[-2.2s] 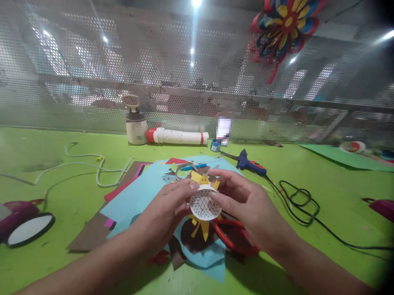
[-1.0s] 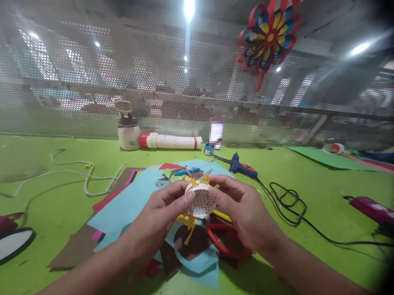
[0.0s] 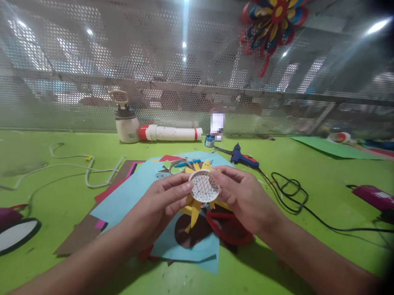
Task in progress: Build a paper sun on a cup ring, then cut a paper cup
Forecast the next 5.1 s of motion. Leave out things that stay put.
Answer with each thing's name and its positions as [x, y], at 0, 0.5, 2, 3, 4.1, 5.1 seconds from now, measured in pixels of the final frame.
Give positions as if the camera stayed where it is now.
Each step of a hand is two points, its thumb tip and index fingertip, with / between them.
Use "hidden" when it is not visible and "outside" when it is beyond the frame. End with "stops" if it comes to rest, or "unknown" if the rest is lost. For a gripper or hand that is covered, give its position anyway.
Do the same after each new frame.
white paper cup base craft with yellow paper rays: [204, 186] [200, 182] [205, 176] [203, 181] [196, 182] [196, 183]
left hand: [197, 184]/[206, 175] [194, 181]/[204, 176] [193, 189]/[196, 164] [198, 186]/[193, 163] [193, 180]/[200, 172] [193, 182]/[200, 173]
right hand: [210, 173]/[207, 176] [208, 171]/[204, 170] [216, 166]/[207, 165] [214, 169]/[206, 165] [200, 183]/[199, 171] [201, 179]/[197, 174]

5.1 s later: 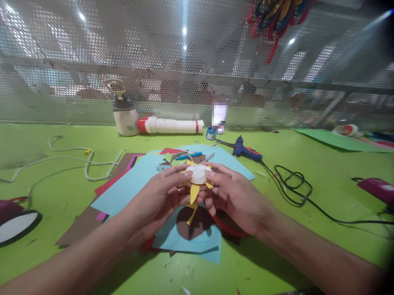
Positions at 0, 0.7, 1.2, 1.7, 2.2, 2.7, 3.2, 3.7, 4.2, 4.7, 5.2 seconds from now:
white paper cup base craft with yellow paper rays: [198, 175] [194, 171] [198, 187] [201, 185] [204, 174] [205, 178] stops
left hand: [195, 174]/[202, 165] [190, 172]/[201, 167] [191, 181]/[199, 169] [182, 156]/[199, 162] [207, 183]/[200, 177] [203, 190]/[206, 186] [202, 193]/[204, 184] [202, 195]/[203, 187] [203, 195]/[203, 191] [202, 195]/[204, 192] [202, 193]/[203, 189]
right hand: [203, 171]/[199, 166] [203, 184]/[202, 160] [207, 170]/[205, 157] [202, 182]/[198, 159] [202, 177]/[201, 168] [211, 181]/[203, 160] [209, 179]/[200, 162] [207, 183]/[199, 166] [207, 183]/[198, 164] [207, 185]/[196, 163] [208, 181]/[198, 160]

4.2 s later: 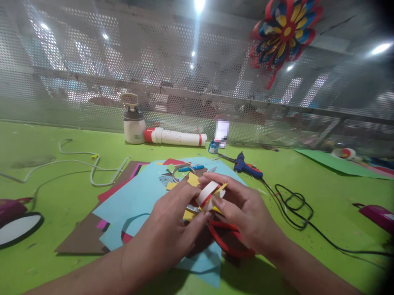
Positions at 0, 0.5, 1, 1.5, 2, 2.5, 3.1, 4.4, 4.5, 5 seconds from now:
left hand: [206, 210]/[206, 206] [205, 209]/[207, 206] [205, 207]/[206, 203] [204, 210]/[206, 208] [206, 209]/[208, 206] [207, 207]/[207, 202] [209, 206]/[211, 196] [206, 201]/[212, 190] [206, 201]/[212, 190] [209, 203]/[216, 191]
right hand: [211, 198]/[203, 178] [211, 200]/[202, 178] [212, 196]/[203, 174] [210, 199]/[201, 177] [211, 200]/[201, 180] [209, 199]/[202, 175] [213, 195]/[208, 182] [217, 191]/[207, 181] [216, 192]/[207, 181] [214, 195]/[206, 183]

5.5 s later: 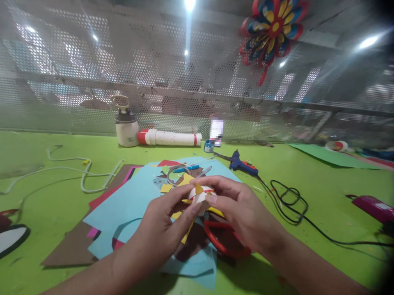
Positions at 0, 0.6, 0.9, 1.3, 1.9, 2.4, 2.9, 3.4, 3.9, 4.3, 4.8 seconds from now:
white paper cup base craft with yellow paper rays: [201, 197] [200, 199] [200, 200] [201, 200] [200, 198] [203, 207] [193, 186] [191, 200] [183, 187] stops
left hand: [201, 204]/[207, 192] [199, 208]/[203, 190] [199, 208]/[204, 191] [197, 207]/[203, 194] [199, 198]/[201, 194] [202, 201]/[202, 197] [193, 190]/[194, 182] [198, 198]/[198, 194] [185, 184]/[179, 183] [189, 187]/[183, 186] [188, 184]/[182, 181]
right hand: [205, 195]/[195, 182] [203, 199]/[197, 189] [202, 198]/[197, 189] [202, 198]/[196, 190] [203, 190]/[197, 183] [201, 191]/[198, 189] [201, 189]/[199, 178] [203, 189]/[196, 189] [182, 211]/[178, 207] [179, 215]/[174, 209] [180, 214]/[181, 214]

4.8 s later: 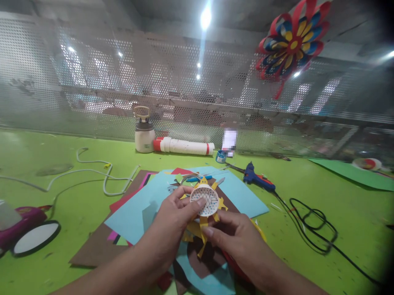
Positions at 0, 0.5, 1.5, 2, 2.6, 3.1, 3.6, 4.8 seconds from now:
white paper cup base craft with yellow paper rays: [204, 201] [206, 202] [206, 202] [201, 197] [199, 195] [224, 231] [226, 235] [217, 214]
left hand: [208, 198]/[201, 193] [211, 200]/[202, 194] [209, 199]/[203, 197] [203, 194]/[201, 192] [200, 192]/[198, 194] [227, 226]/[223, 220] [228, 232]/[228, 226] [220, 212]/[215, 208]
right hand: [200, 228]/[199, 228] [202, 227]/[195, 219] [203, 226]/[196, 220] [201, 229]/[204, 234] [217, 198]/[213, 207] [221, 213]/[219, 198] [221, 217]/[220, 212] [236, 188]/[231, 191]

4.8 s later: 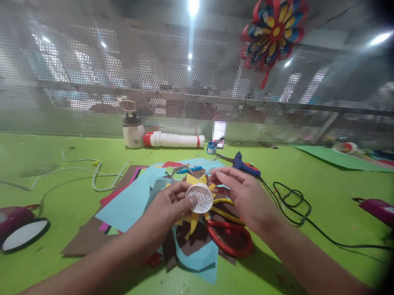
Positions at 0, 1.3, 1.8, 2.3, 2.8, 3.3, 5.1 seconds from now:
white paper cup base craft with yellow paper rays: [199, 198] [179, 177] [185, 183] [189, 184] [181, 177] [171, 169] hidden
left hand: [201, 196]/[198, 193] [182, 177]/[181, 176] [186, 182]/[185, 183] [189, 185]/[187, 186] [182, 177]/[182, 178] [173, 169]/[173, 169] unknown
right hand: [216, 174]/[212, 176] [202, 187]/[199, 187] [205, 195]/[198, 172] [200, 200]/[197, 173] [199, 199]/[199, 174] [195, 205]/[188, 199] [192, 211]/[186, 211]

